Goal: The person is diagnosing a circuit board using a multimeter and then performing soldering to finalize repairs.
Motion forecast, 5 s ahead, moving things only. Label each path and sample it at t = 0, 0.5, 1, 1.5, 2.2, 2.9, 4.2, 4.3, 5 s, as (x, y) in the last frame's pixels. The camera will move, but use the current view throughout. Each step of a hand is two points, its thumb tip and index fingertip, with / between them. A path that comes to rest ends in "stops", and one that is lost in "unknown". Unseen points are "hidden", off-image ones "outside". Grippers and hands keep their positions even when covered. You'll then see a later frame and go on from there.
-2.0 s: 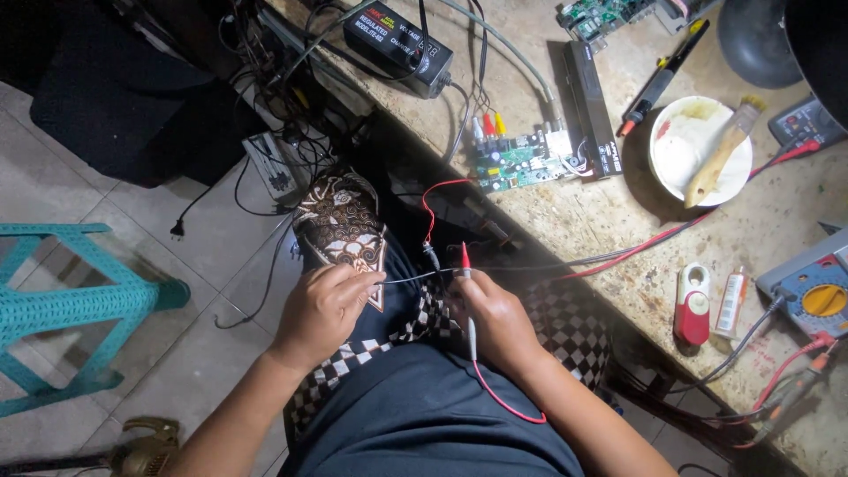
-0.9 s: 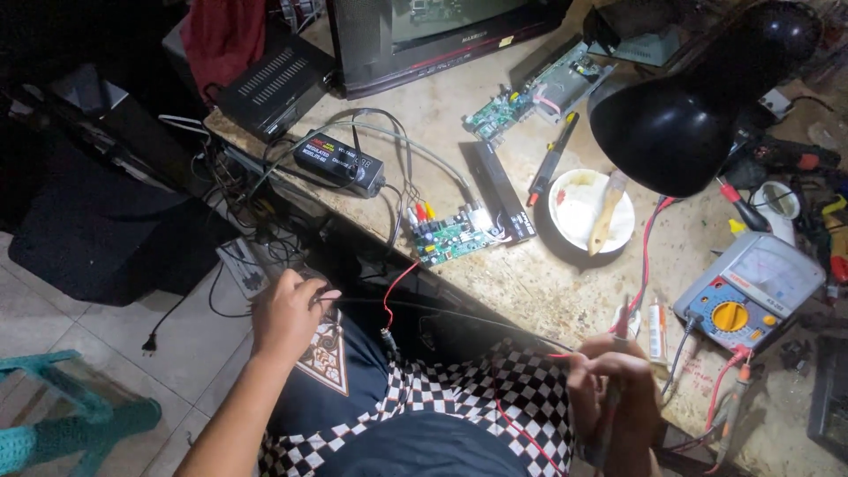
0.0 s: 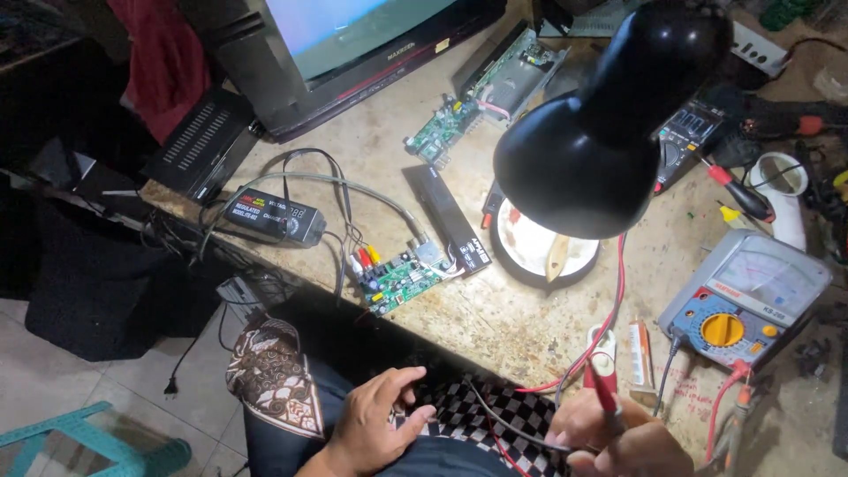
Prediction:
red-tipped multimeter probe: (612, 413) (641, 428) (666, 441) (496, 331) (496, 313) (497, 311) (490, 307) stops
black-tipped gray multimeter probe: hidden hidden (407, 406) (289, 266) (343, 234) stops
left hand: (429, 409)/(424, 372) (454, 403)/(455, 403) (418, 400)/(436, 384) (294, 270)/(291, 257) (357, 244)/(362, 232) stops

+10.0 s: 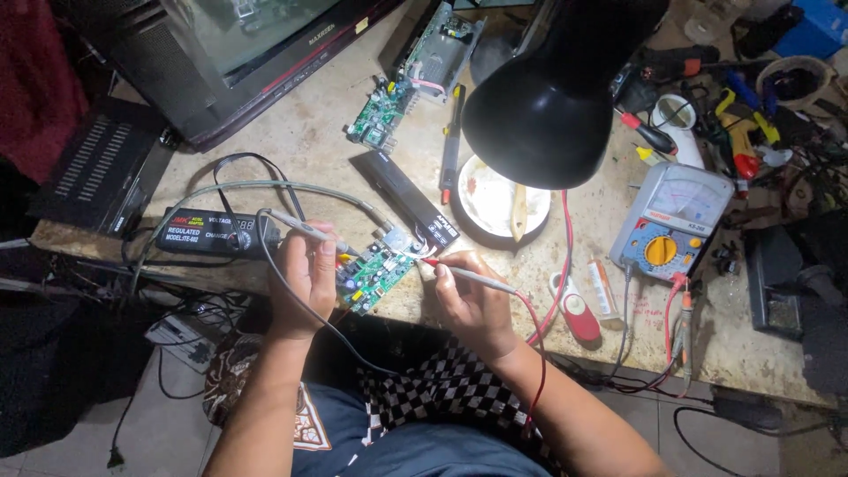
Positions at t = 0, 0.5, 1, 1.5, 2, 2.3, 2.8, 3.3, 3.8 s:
red-tipped multimeter probe: (469, 274) (470, 276) (472, 275) (468, 275) (468, 276) (469, 278) (467, 277) (467, 277) (466, 295)
right hand: (436, 268)/(437, 265) (437, 268)/(436, 264) (438, 267)/(439, 265) (435, 269)/(436, 267) (434, 271)/(435, 267) (433, 271)/(433, 267) (435, 271)/(434, 268) (434, 268)/(435, 265) (432, 287)/(435, 278)

